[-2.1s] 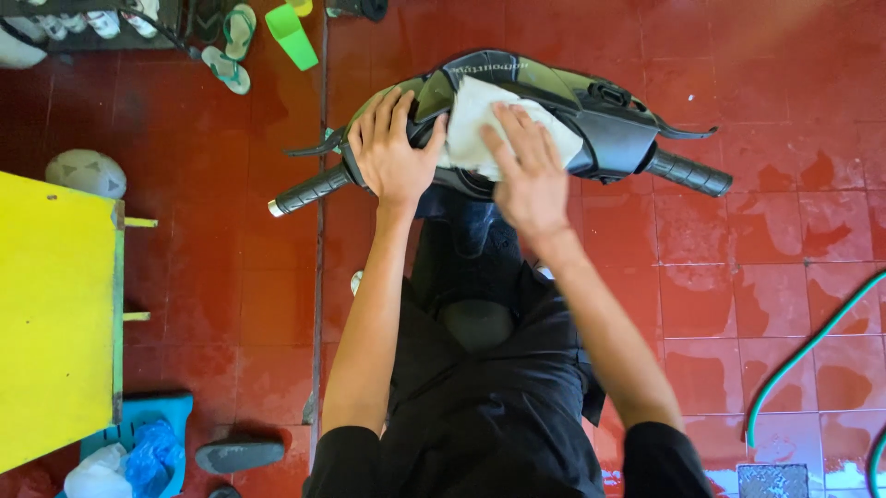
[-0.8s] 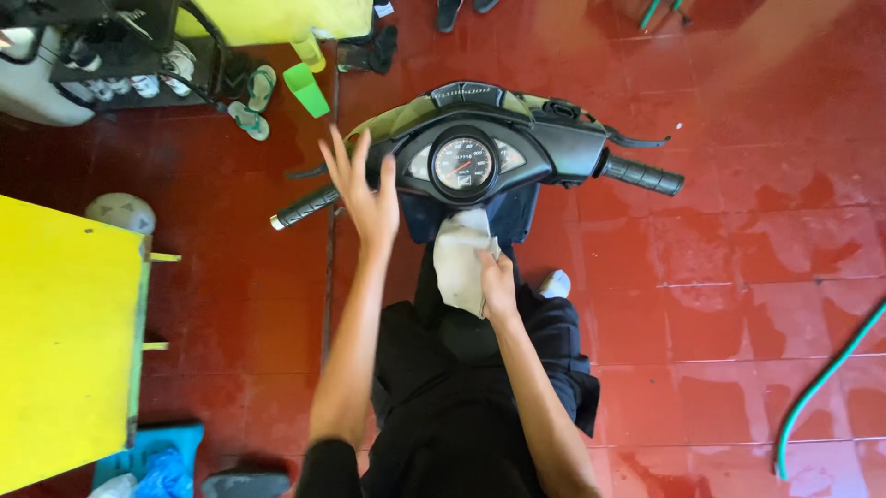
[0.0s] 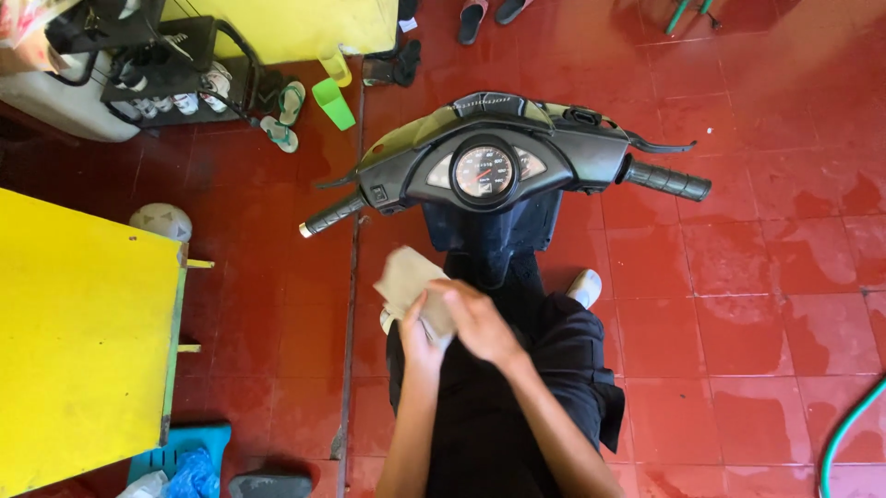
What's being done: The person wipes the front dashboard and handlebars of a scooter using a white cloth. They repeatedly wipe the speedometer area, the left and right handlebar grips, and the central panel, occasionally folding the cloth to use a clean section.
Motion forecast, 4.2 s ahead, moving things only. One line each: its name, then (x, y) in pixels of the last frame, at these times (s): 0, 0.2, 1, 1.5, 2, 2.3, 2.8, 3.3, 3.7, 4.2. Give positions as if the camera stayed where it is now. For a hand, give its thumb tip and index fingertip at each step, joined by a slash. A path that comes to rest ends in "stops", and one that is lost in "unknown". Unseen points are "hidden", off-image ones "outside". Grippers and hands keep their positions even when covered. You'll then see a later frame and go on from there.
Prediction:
white cloth: (415, 288) (372, 254) (443, 180) (449, 182) (462, 186) (461, 188) (464, 196) (466, 197) (475, 209) (517, 263)
small white spray bottle: hidden hidden hidden hidden hidden hidden hidden hidden (604, 391) (621, 301)
left hand: (419, 291)/(418, 287) (394, 249)/(368, 254) (455, 232)/(432, 176) (463, 234)/(439, 178) (475, 236)/(447, 179) (472, 235)/(448, 181) (472, 238)/(447, 187) (470, 239)/(453, 187) (490, 243)/(469, 204) (516, 281)/(510, 240)
right hand: (453, 291)/(430, 290) (503, 290)/(486, 278) (598, 398)/(595, 416) (602, 372)/(600, 376) (594, 362)/(585, 374) (595, 367)/(586, 377) (603, 380)/(593, 385) (600, 395)/(603, 414) (609, 397)/(611, 392) (644, 298)/(642, 292)

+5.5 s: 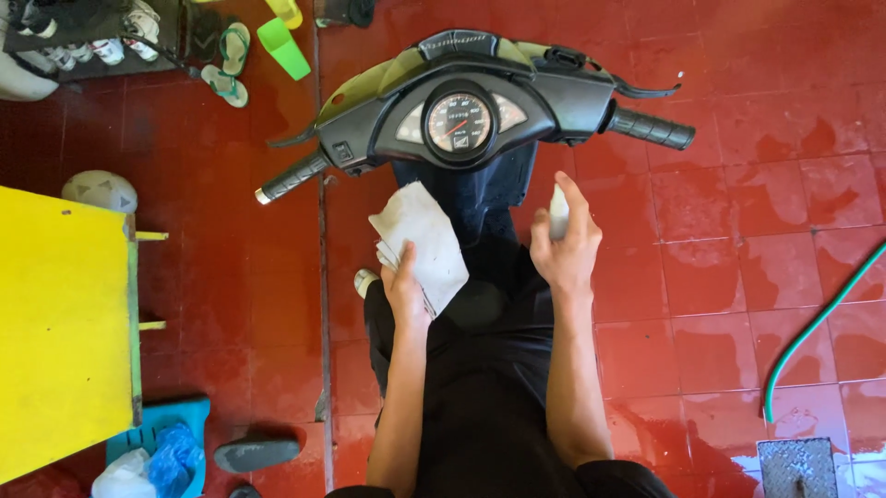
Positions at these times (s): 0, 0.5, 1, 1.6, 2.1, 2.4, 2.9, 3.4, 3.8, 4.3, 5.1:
small white spray bottle: (559, 212) (573, 179) (582, 180) (570, 189) (551, 191) (546, 193) (523, 199) (589, 281) (581, 372) (595, 355) (598, 353)
right hand: (544, 211)/(558, 179) (561, 171)/(577, 149) (570, 170)/(585, 152) (560, 176)/(571, 162) (540, 178)/(551, 161) (533, 180)/(544, 164) (511, 183)/(513, 174) (579, 283)/(584, 271) (583, 368)/(575, 355) (585, 345)/(592, 352) (596, 342)/(600, 352)

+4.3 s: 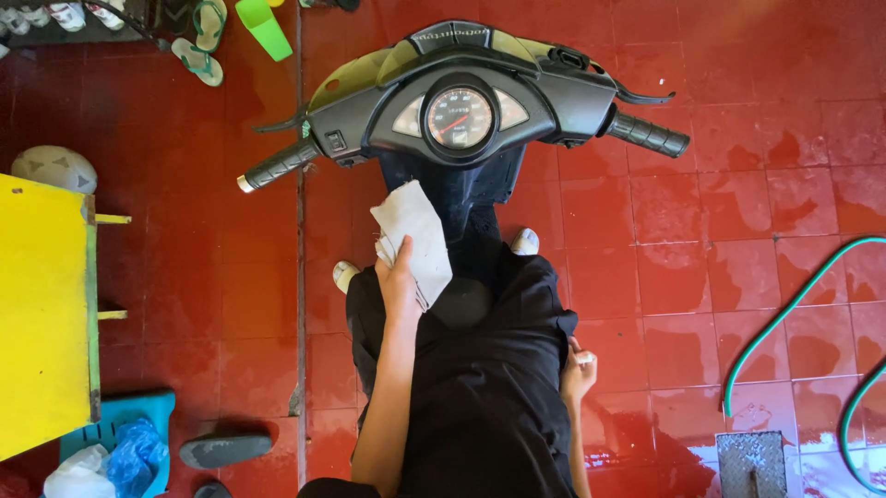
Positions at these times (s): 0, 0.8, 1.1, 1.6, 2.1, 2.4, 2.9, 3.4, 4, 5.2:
white cloth: (414, 241) (413, 242) (419, 241) (418, 242) (427, 241) (458, 222) (578, 168) (530, 100) (441, 183) (448, 189)
left hand: (412, 237)/(407, 232) (411, 236)/(405, 230) (413, 240)/(413, 233) (412, 242)/(412, 232) (420, 234)/(414, 228) (478, 258)/(476, 244) (443, 173)/(418, 121) (398, 66)/(394, 59) (392, 63)/(391, 56) (392, 82)/(392, 60)
right hand: (571, 347)/(578, 353) (582, 343)/(585, 354) (559, 358)/(578, 349) (560, 360)/(578, 329) (569, 347)/(582, 327) (515, 265)/(522, 228) (541, 172)/(579, 142) (488, 107)/(539, 70) (446, 206)/(455, 152) (452, 219)/(436, 170)

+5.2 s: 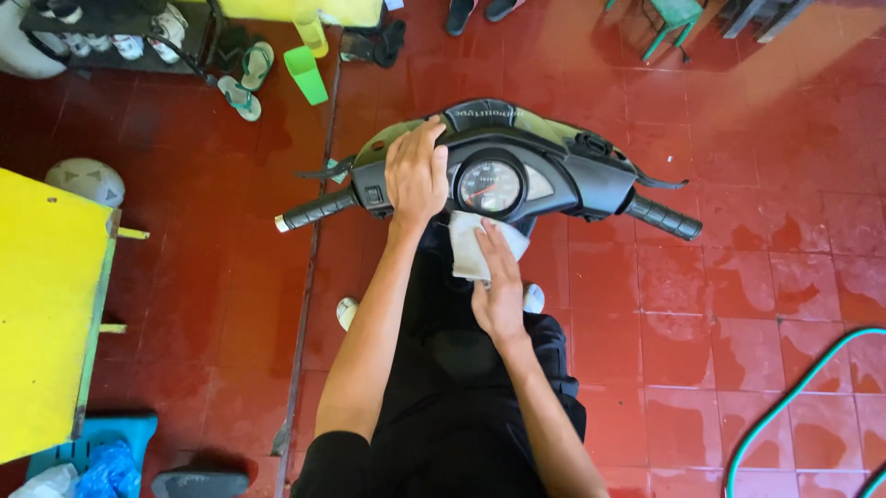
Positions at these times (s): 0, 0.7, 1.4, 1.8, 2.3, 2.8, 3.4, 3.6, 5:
white cloth: (482, 246) (504, 183) (501, 214) (531, 242) (527, 188) (524, 217) (614, 254) (534, 172) (483, 302)
left hand: (445, 146)/(445, 124) (444, 138)/(444, 123) (456, 143)/(448, 124) (482, 157)/(447, 125) (491, 165)/(450, 127) (484, 157)/(445, 123) (482, 152)/(448, 118) (470, 158)/(447, 116) (477, 152)/(446, 123)
right hand: (482, 274)/(473, 228) (481, 196)/(469, 160) (470, 230)/(470, 210) (536, 261)/(533, 249) (512, 208)/(491, 185) (513, 253)/(508, 204) (595, 271)/(595, 258) (523, 195)/(513, 154) (514, 291)/(507, 284)

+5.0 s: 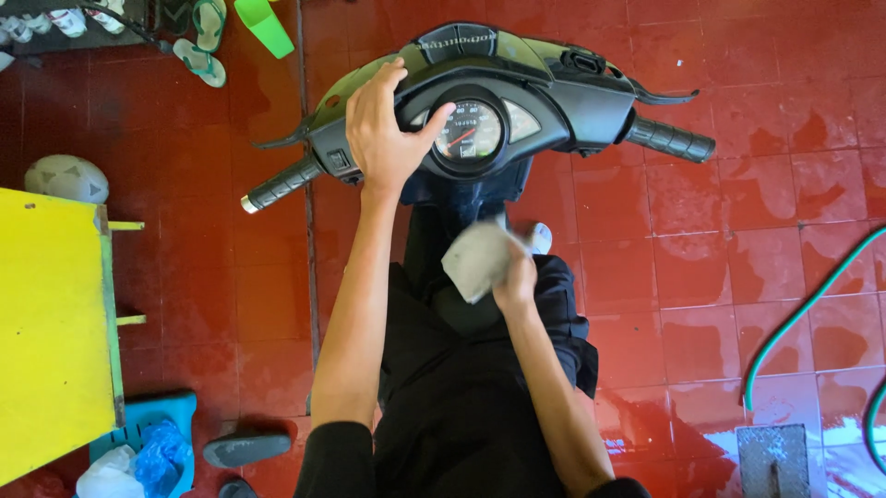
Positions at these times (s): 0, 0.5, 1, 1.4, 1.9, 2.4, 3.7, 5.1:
white cloth: (482, 259) (511, 122) (519, 138) (528, 156) (512, 224) (513, 135) (493, 123) (400, 111)
left hand: (448, 98)/(404, 70) (428, 112)/(408, 71) (449, 105)/(405, 74) (450, 102)/(404, 73) (446, 104)/(403, 76) (421, 93)/(404, 77) (400, 105)/(406, 74) (426, 158)/(410, 116)
right hand: (513, 244)/(505, 236) (505, 154)/(485, 106) (510, 181)/(506, 124) (514, 205)/(517, 142) (521, 233)/(519, 224) (483, 151)/(488, 132) (468, 170)/(472, 98) (580, 115)/(610, 73)

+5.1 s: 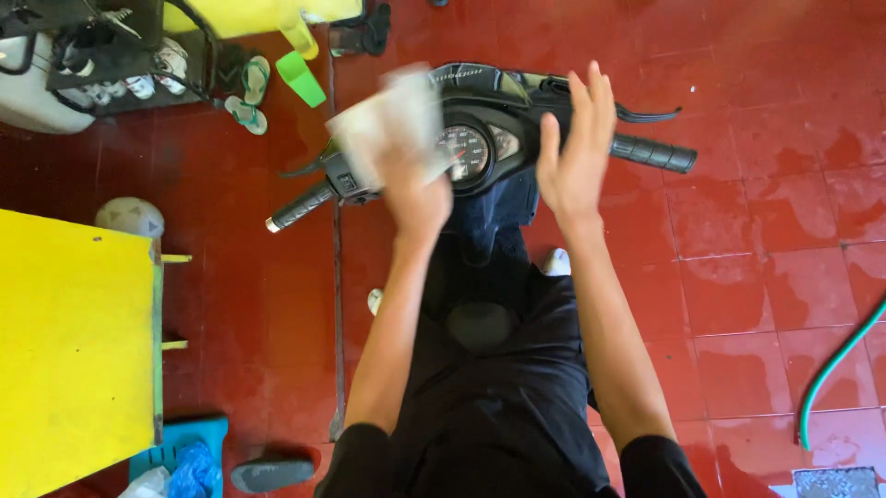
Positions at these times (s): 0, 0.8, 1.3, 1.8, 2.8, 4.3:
white cloth: (390, 129) (444, 235) (374, 156) (472, 223) (453, 205) (501, 207)
left hand: (418, 170)/(397, 131) (437, 240)/(437, 210) (401, 179)/(390, 147) (471, 233)/(459, 203) (409, 219)/(425, 197) (490, 189)/(486, 190)
right hand: (546, 121)/(568, 82) (528, 112)/(547, 79) (528, 112)/(549, 80) stops

